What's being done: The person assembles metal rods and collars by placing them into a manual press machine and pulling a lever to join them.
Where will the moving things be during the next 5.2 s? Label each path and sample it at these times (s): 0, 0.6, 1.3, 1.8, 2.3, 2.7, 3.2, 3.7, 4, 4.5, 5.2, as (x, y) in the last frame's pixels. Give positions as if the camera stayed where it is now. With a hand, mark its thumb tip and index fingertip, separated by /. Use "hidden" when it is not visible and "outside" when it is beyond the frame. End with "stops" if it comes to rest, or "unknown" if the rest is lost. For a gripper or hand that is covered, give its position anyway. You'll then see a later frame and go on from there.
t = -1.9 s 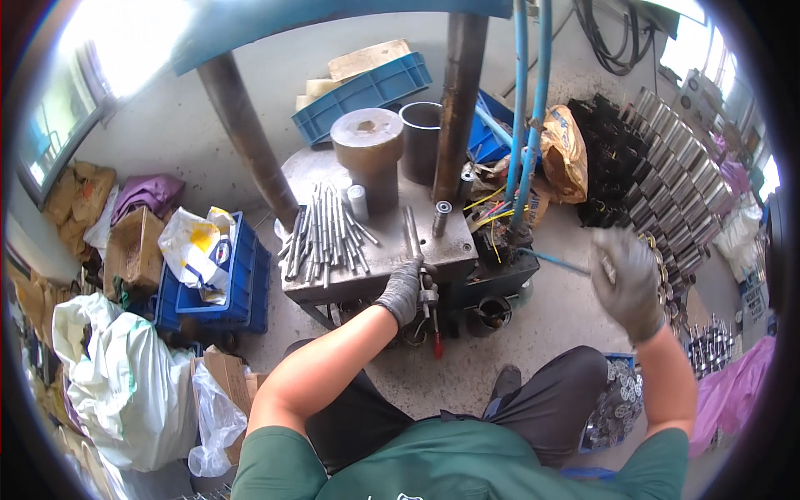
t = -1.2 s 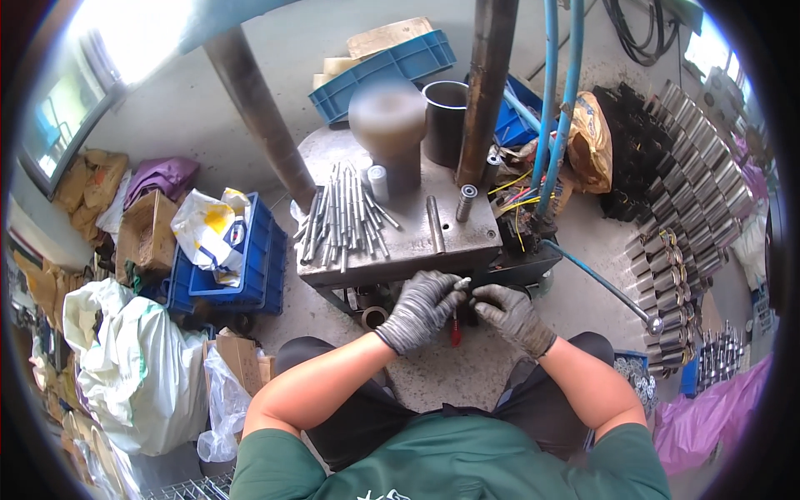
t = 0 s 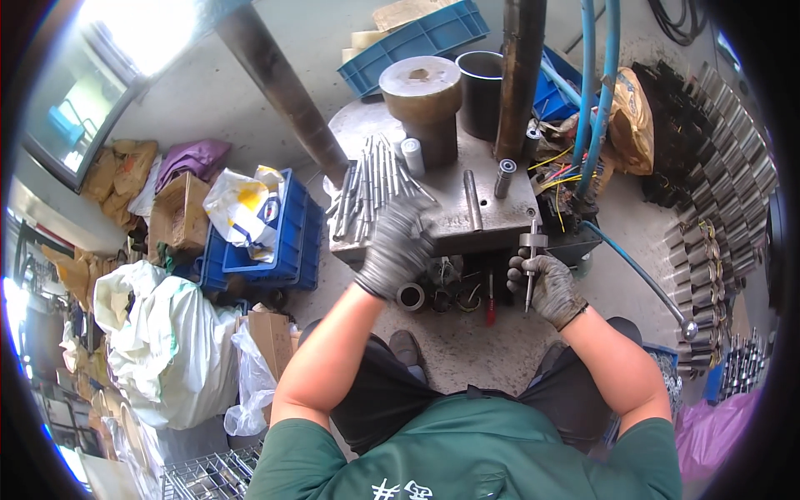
assembled steel shaft with rotor and bearing: (534, 242) (512, 265) (489, 285) (493, 292) (506, 284) (500, 254) (322, 195) (320, 189) (320, 186) (322, 195) (322, 195)
thin steel shaft: hidden hidden hidden (337, 184) (453, 174) (448, 202) (448, 202) (448, 202) (448, 202) (446, 202) (466, 219)
left hand: (429, 224)/(432, 208) (362, 192)/(338, 187) (332, 191)/(333, 192) (339, 195)/(342, 193) (457, 190)/(444, 168) (488, 246)/(487, 244) (342, 204)/(334, 187) (326, 205)/(328, 187) (331, 187)/(325, 173) (459, 240)/(452, 224) (473, 236)/(478, 230)
right hand: (527, 265)/(523, 254) (514, 288)/(505, 272) (496, 304)/(486, 287) (498, 310)/(487, 296) (508, 303)/(499, 288) (496, 300)/(492, 264) (480, 309)/(477, 292) (482, 329)/(483, 317) (482, 337)/(486, 327) (513, 220)/(516, 204) (505, 179)/(504, 164)

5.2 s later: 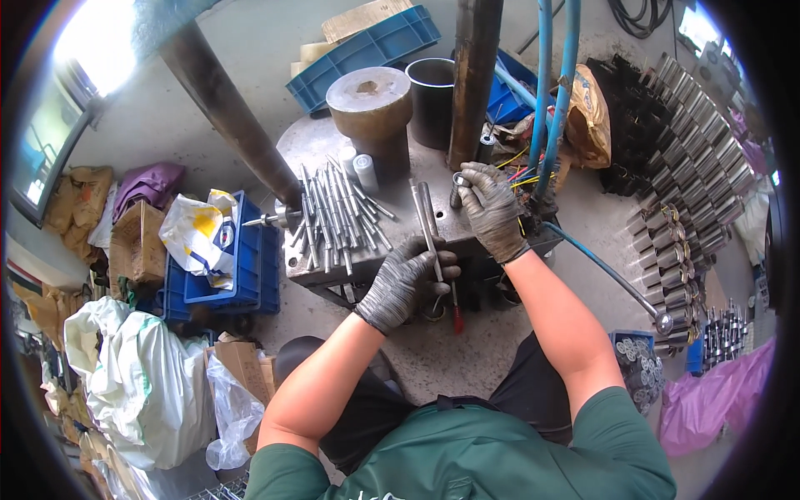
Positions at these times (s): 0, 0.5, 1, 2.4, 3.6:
thin steel shaft: (428, 234) (464, 246) (468, 252) (466, 237) (511, 228)
small steel bearing: (460, 180) (471, 212) (476, 224) hidden hidden
left hand: (436, 251)/(441, 243) (465, 280)/(466, 273) (465, 280)/(467, 272) (458, 274)/(459, 257) (302, 228)/(312, 228)
right hand: (465, 190)/(463, 174) (477, 221)/(467, 201) (483, 217)/(469, 212) (468, 223)/(455, 221) (518, 218)/(510, 212)

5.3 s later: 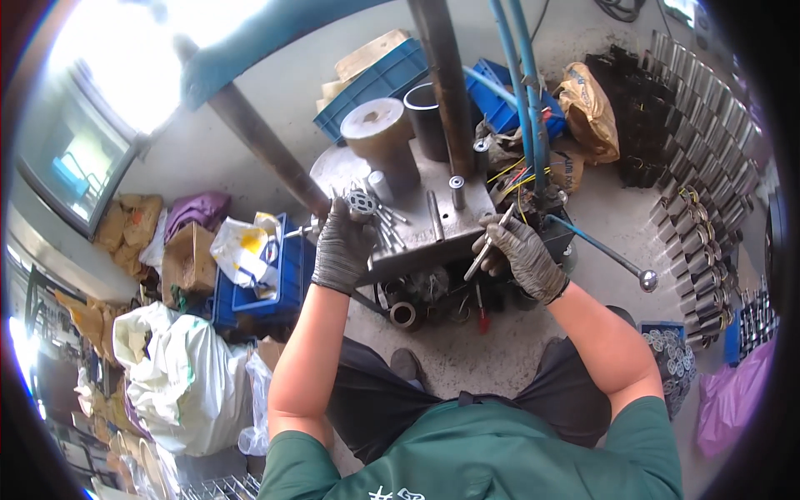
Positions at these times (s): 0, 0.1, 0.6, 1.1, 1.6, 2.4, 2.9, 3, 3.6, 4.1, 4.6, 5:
dark steel pressing sleeve: (435, 215) (435, 215) (435, 215) (435, 215) (435, 215) (439, 213) (422, 180) (385, 194) (308, 71) (337, 48) stops
thin steel shaft: (489, 244) (497, 239) (495, 239) (497, 226) (472, 272) (459, 266) (441, 231) (429, 210) (358, 101) (364, 98) (366, 100) hidden
small steel bearing: hidden hidden hidden (500, 222) (468, 262) (452, 246) (438, 221) (423, 200) (340, 89) (356, 81) stops
round perforated metal rotor: (361, 203) (368, 176) (374, 108) stops
blue press lever with ball knob: (600, 246) (600, 246) (600, 246) (600, 246) (600, 246) (600, 246) (598, 239) (597, 223) (582, 177) (589, 230) (582, 269) (582, 273)
left hand: (336, 199)/(354, 204) (343, 167)/(359, 177) (381, 110)/(370, 103) (468, 243)/(470, 227) (477, 275)/(481, 270) (463, 260)/(463, 260) (443, 233)/(436, 216) (418, 204)/(404, 181) (349, 89)/(339, 80) (362, 85)/(357, 74) stops
right hand: (494, 227)/(484, 225) (501, 225)/(491, 223) (495, 230)/(484, 227) (491, 243)/(494, 228) (495, 255)/(498, 237) (518, 274)/(512, 254) (624, 251)/(622, 238) (619, 209)/(617, 196) (571, 100)/(576, 75) (589, 238)/(596, 208) (587, 340)/(597, 335) (585, 348)/(596, 346)

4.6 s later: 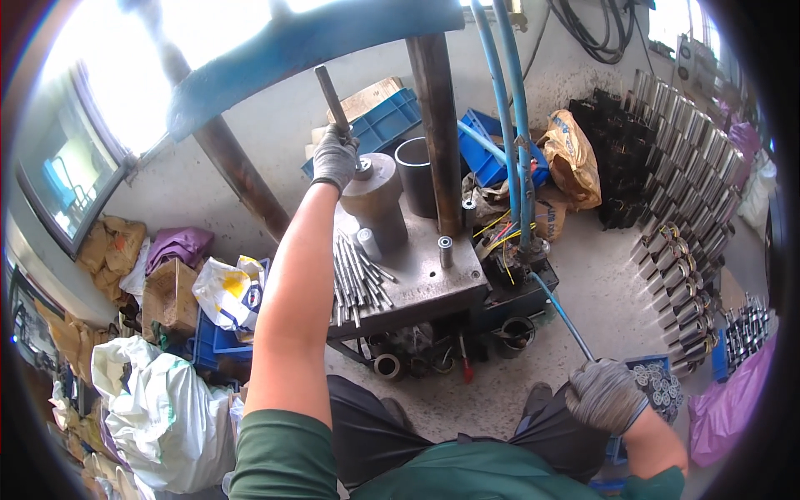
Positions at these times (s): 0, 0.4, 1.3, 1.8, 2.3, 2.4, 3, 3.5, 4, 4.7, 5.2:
dark steel pressing sleeve: (331, 97) (334, 94) (342, 100) (343, 100) (341, 99) (342, 99) (341, 110) (344, 112) stops
blue press lever with ball knob: (566, 321) (566, 325) (571, 315) (580, 246) (568, 319) (569, 319) (566, 316) (572, 314) (573, 313) (574, 291) (569, 239)
right hand: (573, 389)/(582, 383) (571, 396)/(582, 393) (589, 384)/(590, 375) (596, 184)/(591, 175) (581, 390)/(586, 381) (579, 392)/(586, 384) (578, 385)/(587, 380) (585, 375)/(585, 363) (588, 376)/(589, 367) (605, 301)/(602, 284) (581, 164)/(577, 151)

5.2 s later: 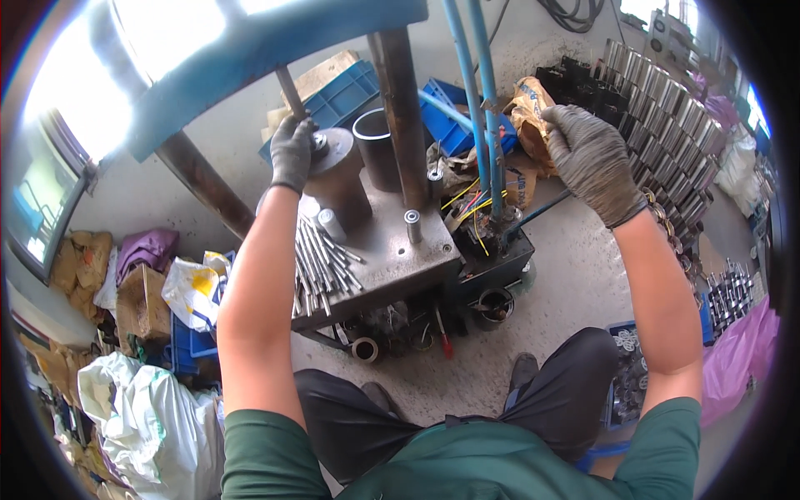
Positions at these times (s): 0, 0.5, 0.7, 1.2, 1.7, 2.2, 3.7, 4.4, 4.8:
dark steel pressing sleeve: (291, 95) (367, 204) (381, 249) (389, 251) stops
thin steel shaft: hidden (399, 279) (405, 296) (421, 325) (451, 337) (506, 332) (489, 327) (471, 323) (472, 326)
small steel bearing: hidden (391, 256) (397, 277) (421, 318) (464, 327) (505, 334) hidden hidden (476, 340)
round perforated metal rotor: (319, 147) (406, 288) (407, 302) (428, 345) (449, 322) (513, 310) (485, 310) (470, 299) (472, 306)
blue press lever with ball knob: (545, 206) (553, 221) (559, 234) (551, 275) (567, 272) stops
dirty brown rag: hidden hidden hidden hidden hidden hidden (460, 314) (455, 304) (445, 306)
left hand: (306, 121)/(308, 114) (373, 234)/(392, 244) (392, 269)/(405, 271) (419, 298)/(432, 315) (458, 348)/(457, 343) (457, 387)/(464, 377) (455, 327)/(453, 314) (459, 310)/(460, 297) (448, 312)/(454, 305)
right hand: (556, 126)/(551, 112) (566, 153)/(561, 142) (580, 192)/(574, 177) (559, 334)/(556, 314) (474, 341)/(460, 355) (505, 324)/(500, 326) (486, 323)/(478, 323) (470, 319)/(465, 318) (480, 315)/(466, 324)

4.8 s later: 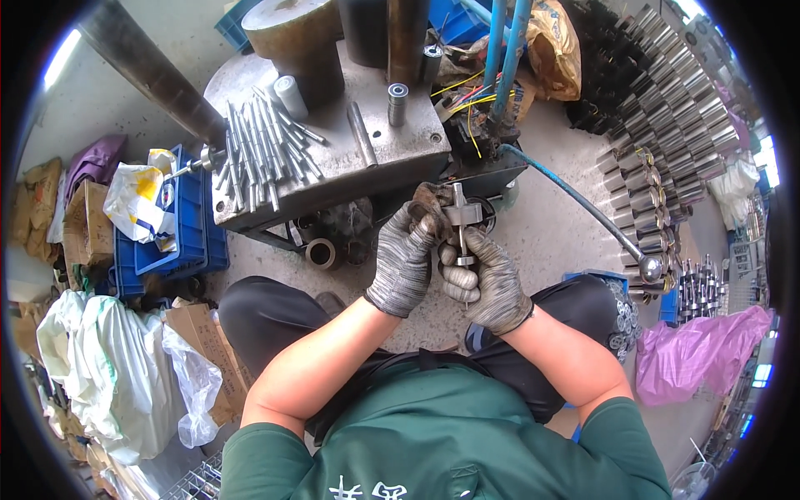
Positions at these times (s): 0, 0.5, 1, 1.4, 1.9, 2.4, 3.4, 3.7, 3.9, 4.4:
thin steel shaft: (462, 241) (482, 244) (467, 252) (469, 259) (475, 253) hidden hidden hidden (463, 277) (478, 234)
small steel bearing: (465, 260) (485, 268) (473, 278) hidden hidden hidden hidden hidden hidden hidden
round perforated metal rotor: (462, 215) (478, 221) (465, 233) (456, 245) (456, 240) hidden hidden hidden (446, 275) (475, 216)
dirty brown rag: (430, 210) (415, 198) (434, 223) (394, 192) (432, 228) (452, 251) (452, 252) (448, 254) (433, 240) (449, 231)
left hand: (434, 218)/(440, 211) (402, 206)/(425, 199) (441, 243)/(442, 222) (402, 194)/(407, 185) (436, 258)/(440, 228) (458, 257)/(455, 234) (455, 251)/(457, 235) (452, 243)/(453, 242) (437, 241)/(445, 235) (448, 226)/(451, 204)
right hand: (474, 229)/(454, 237) (497, 235)/(469, 246) (482, 242)/(453, 254) (478, 258)/(457, 259) (473, 265)/(474, 242) (467, 276)/(471, 258) (468, 273)/(471, 255) (470, 281)/(470, 262) (469, 283)/(470, 264) (476, 233)/(471, 232)

